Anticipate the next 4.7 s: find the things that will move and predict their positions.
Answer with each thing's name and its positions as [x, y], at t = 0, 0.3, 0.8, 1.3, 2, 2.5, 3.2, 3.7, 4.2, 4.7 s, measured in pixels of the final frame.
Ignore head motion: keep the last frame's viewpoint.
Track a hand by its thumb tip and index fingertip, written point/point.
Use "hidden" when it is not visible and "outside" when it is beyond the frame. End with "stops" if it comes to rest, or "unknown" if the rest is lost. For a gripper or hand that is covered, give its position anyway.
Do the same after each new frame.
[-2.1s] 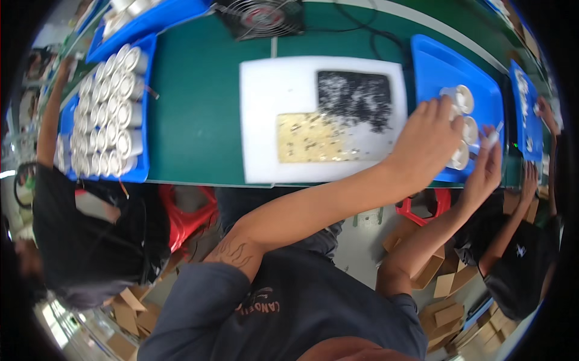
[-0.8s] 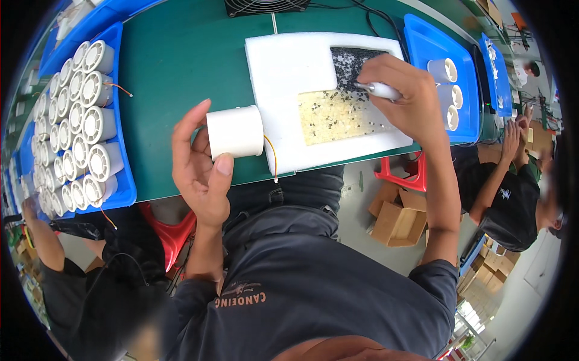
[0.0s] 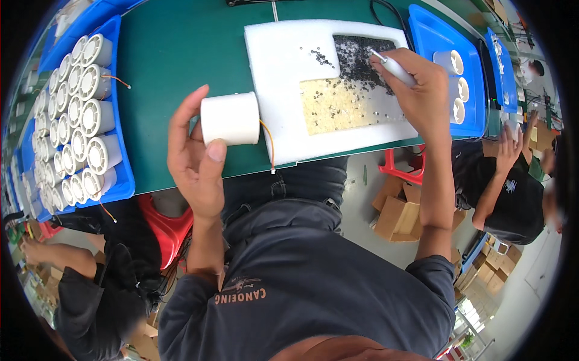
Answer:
white pen-shaped tool with metal tip: [395, 69] [405, 78] [402, 81] [353, 90] [336, 97] [349, 81] [342, 65] [337, 89] [291, 106] [285, 107]
white cylindrical housing with wire: [230, 119] [206, 122] [197, 118] [198, 111] [197, 112] [195, 112] [193, 112] [201, 71] [217, 55] [226, 57]
left hand: [220, 139]/[197, 93] [173, 139]/[187, 92] [148, 120]/[186, 88] [149, 121]/[181, 89] [147, 119]/[179, 90] [148, 119]/[180, 90] [148, 120]/[176, 91] [161, 67]/[194, 52] [170, 56]/[202, 47] [193, 56]/[212, 59]
right hand: [374, 67]/[380, 57] [393, 73]/[397, 63] [403, 88]/[400, 61] [327, 86]/[324, 72] [306, 96]/[309, 86] [330, 78]/[326, 64] [325, 65]/[325, 50] [336, 90]/[325, 63] [285, 108]/[276, 79] [278, 107]/[270, 82]

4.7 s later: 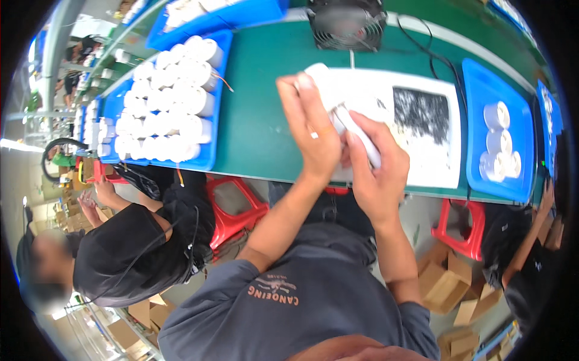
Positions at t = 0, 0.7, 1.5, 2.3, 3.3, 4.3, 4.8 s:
white pen-shaped tool with metal tip: [358, 135] [429, 133] [445, 140] [508, 171] [420, 100] [410, 102] [423, 106]
white cylindrical housing with wire: [492, 166] [492, 166] [492, 166] [486, 145] [289, 131] [287, 129] [284, 127]
left hand: [300, 79]/[312, 86] outside outside [420, 16]/outside [274, 120]/[286, 115] [271, 115]/[286, 112] [259, 113]/[286, 110]
right hand: [353, 134]/[350, 113] [420, 140]/[425, 119] [435, 141]/[439, 129] [491, 160]/[494, 158] [405, 98]/[403, 87] [400, 100]/[398, 90] [412, 103]/[412, 97]

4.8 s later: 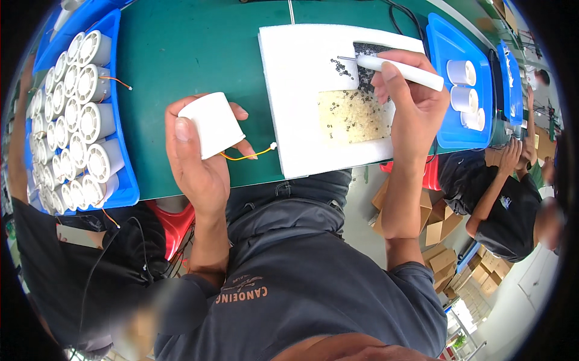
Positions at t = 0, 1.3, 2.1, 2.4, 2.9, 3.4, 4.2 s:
white pen-shaped tool with metal tip: [398, 70] [323, 111] [430, 74] [465, 104] [481, 96] [486, 11] hidden
white cylindrical housing with wire: [212, 125] [248, 48] hidden hidden hidden hidden hidden
white cylindrical housing with wire: [464, 99] [464, 99] [464, 99] [458, 97] [346, 92] [216, 160] [235, 152]
left hand: [172, 120]/[208, 98] [179, 44]/[229, 30] unknown
right hand: [385, 66]/[382, 57] [316, 116]/[308, 84] [426, 89]/[430, 63] [462, 102]/[469, 95] [470, 83]/[467, 73] [481, 11]/[476, 3] [479, 33]/[482, 29]

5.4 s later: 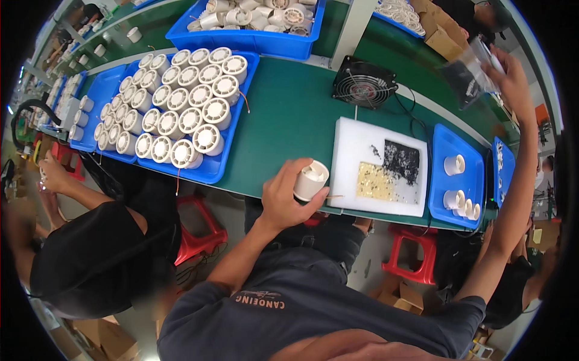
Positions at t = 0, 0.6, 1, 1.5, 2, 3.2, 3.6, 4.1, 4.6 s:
white pen-shaped tool with metal tip: [493, 61] [329, 8] [329, 19] [423, 112] [471, 210] [435, 196] [432, 195] stops
white cylindrical housing with wire: [310, 180] [304, 181] [304, 180] [291, 173] [312, 149] [321, 153] stops
clear plastic bag of black parts: [469, 76] [321, 51] [324, 52] [330, 60] stops
left hand: [321, 188]/[309, 162] [322, 188]/[308, 159] [322, 188]/[307, 160] [298, 180]/[287, 160] [286, 139]/[297, 130] [297, 141]/[303, 135] [295, 141]/[301, 136] unknown
right hand: [485, 64]/[485, 56] [332, 20]/[337, 26] [337, 24]/[339, 23] [420, 61]/[424, 63] [466, 206]/[467, 199] [425, 185]/[427, 181] [418, 185]/[422, 186] stops

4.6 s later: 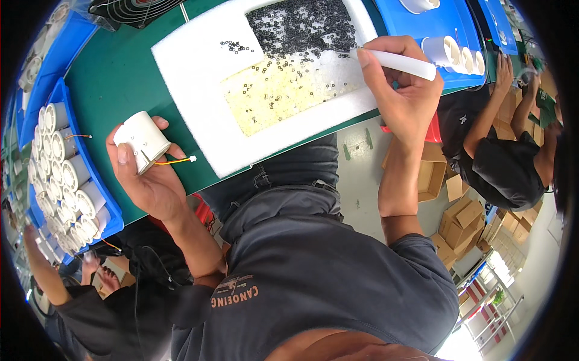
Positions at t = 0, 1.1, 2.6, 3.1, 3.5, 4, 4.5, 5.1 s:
white pen-shaped tool with metal tip: [396, 61] [393, 59] [285, 93] [268, 95] [237, 80] [453, 64] [405, 21] [287, 1]
white cylindrical housing with wire: [142, 141] [143, 141] [194, 39] [185, 45] [170, 37] hidden hidden hidden
white cylindrical housing with wire: [441, 51] [441, 51] [441, 51] [441, 51] [441, 51] [437, 49] [163, 27] [155, 127]
left hand: [117, 150]/[130, 119] [117, 150]/[131, 119] [127, 52]/[179, 28] [147, 54]/[167, 50] [130, 47]/[137, 41] unknown
right hand: [360, 56]/[367, 49] [361, 55]/[366, 47] [276, 94]/[266, 59] [254, 99]/[248, 71] [231, 83]/[222, 56] [444, 58]/[454, 48] [409, 26]/outside [252, 12]/[254, 2]

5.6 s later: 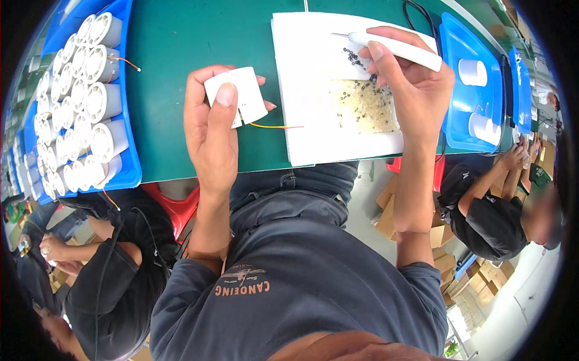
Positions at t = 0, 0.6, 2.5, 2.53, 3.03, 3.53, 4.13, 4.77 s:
white pen-shaped tool with metal tip: [394, 48] [401, 47] [343, 95] [343, 94] [337, 83] [472, 87] [517, 73] [402, 44]
white cylindrical housing with wire: [236, 97] [240, 96] [278, 35] [279, 37] [320, 44] hidden hidden hidden
white cylindrical housing with wire: [472, 72] [472, 72] [472, 72] [472, 72] [472, 72] [472, 72] [417, 13] [205, 88]
left hand: [223, 83]/[232, 70] [223, 86]/[239, 70] [205, 17]/[256, 3] [204, 17]/[256, 3] [248, 5]/[265, 7] unknown
right hand: [371, 49]/[372, 33] [384, 46]/[375, 34] [332, 95]/[327, 60] [332, 96]/[327, 61] [323, 85]/[322, 59] [462, 84]/[471, 71] [516, 71]/[503, 55] [373, 48]/[376, 33]

